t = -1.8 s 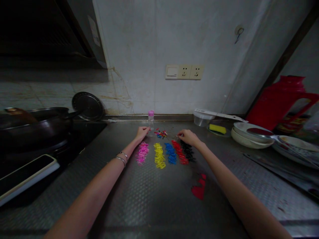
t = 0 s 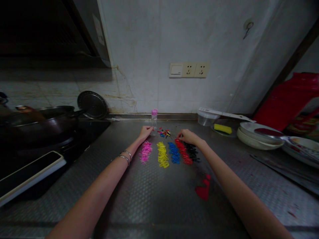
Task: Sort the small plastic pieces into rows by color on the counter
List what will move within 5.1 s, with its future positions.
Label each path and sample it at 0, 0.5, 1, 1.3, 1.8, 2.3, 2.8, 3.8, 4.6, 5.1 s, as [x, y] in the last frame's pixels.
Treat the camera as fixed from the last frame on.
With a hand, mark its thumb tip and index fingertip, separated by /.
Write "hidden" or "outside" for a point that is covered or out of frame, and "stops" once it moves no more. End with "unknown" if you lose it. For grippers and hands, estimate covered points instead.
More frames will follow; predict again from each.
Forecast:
small pink plastic piece: hidden hidden hidden hidden hidden hidden hidden [146, 142] [152, 135] [152, 136]
left hand: [154, 127]/[155, 131] [154, 127]/[155, 131] [153, 127]/[154, 131] [153, 127]/[154, 131] [153, 127]/[154, 131] [153, 127]/[154, 131] [152, 127]/[153, 130] [150, 126]/[152, 129] [144, 144]/[145, 143] [144, 143]/[145, 145]
right hand: [180, 139]/[177, 139] [181, 137]/[177, 135] [180, 138]/[177, 137] [179, 138]/[176, 138] [181, 137]/[179, 137] [181, 139]/[180, 139] [177, 138]/[173, 138] [152, 144]/[146, 144] [156, 137]/[152, 136] [156, 137]/[152, 137]

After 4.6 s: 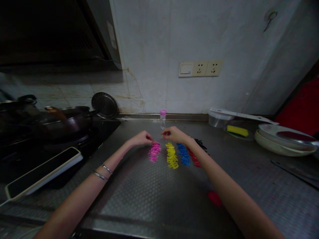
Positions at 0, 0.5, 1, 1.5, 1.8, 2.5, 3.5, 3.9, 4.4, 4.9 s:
small pink plastic piece: [161, 135] [161, 136] [159, 137] [157, 140] [157, 141] hidden hidden hidden hidden hidden
left hand: [153, 143]/[154, 143] [153, 143]/[154, 144] [153, 142]/[153, 143] [153, 142]/[153, 142] [151, 140]/[151, 140] [180, 139]/[181, 140] [169, 130]/[169, 131] [170, 134]/[172, 133] stops
right hand: [165, 137]/[161, 136] [165, 138]/[161, 137] [162, 139]/[158, 138] [159, 140]/[158, 142] [159, 142]/[157, 142] [192, 135]/[186, 134] [188, 138]/[183, 137] stops

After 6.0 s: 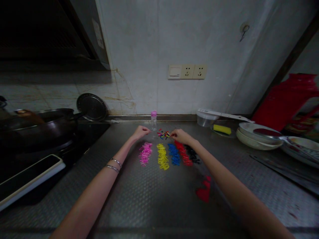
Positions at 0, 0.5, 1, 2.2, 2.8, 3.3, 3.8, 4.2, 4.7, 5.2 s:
small black plastic piece: hidden [165, 136] [174, 135] [184, 137] [184, 138] hidden hidden hidden hidden hidden
small yellow plastic piece: hidden hidden hidden hidden hidden hidden [168, 135] [167, 135] [162, 137] [161, 141]
left hand: [150, 132]/[151, 133] [149, 134]/[149, 135] [149, 135]/[150, 137] [159, 137]/[160, 139] [167, 143]/[168, 144] [151, 134]/[150, 137] [149, 134]/[148, 138] stops
right hand: [173, 137]/[170, 138] [168, 138]/[166, 138] [177, 135]/[176, 135] [187, 138]/[184, 138] [186, 138]/[183, 138] [183, 138]/[180, 138] [170, 137]/[170, 137] [170, 137]/[170, 138] [165, 139]/[164, 139] [162, 142]/[161, 144]

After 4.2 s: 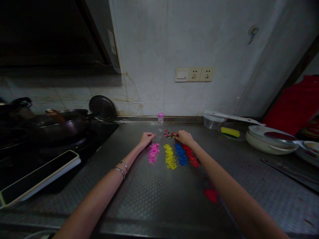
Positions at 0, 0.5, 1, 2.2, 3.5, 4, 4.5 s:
small yellow plastic piece: [174, 135] [170, 138] [169, 141] hidden hidden hidden hidden
left hand: [156, 135]/[155, 138] [156, 134]/[155, 138] [156, 135]/[155, 138] [170, 136]/[170, 136] [169, 140]/[170, 141] [174, 142]/[176, 142] [168, 138]/[169, 138]
right hand: [177, 138]/[177, 138] [172, 139]/[171, 140] [170, 142]/[168, 144] [181, 136]/[179, 136] [179, 136]/[177, 136] [181, 135]/[179, 136] [175, 141]/[172, 139]

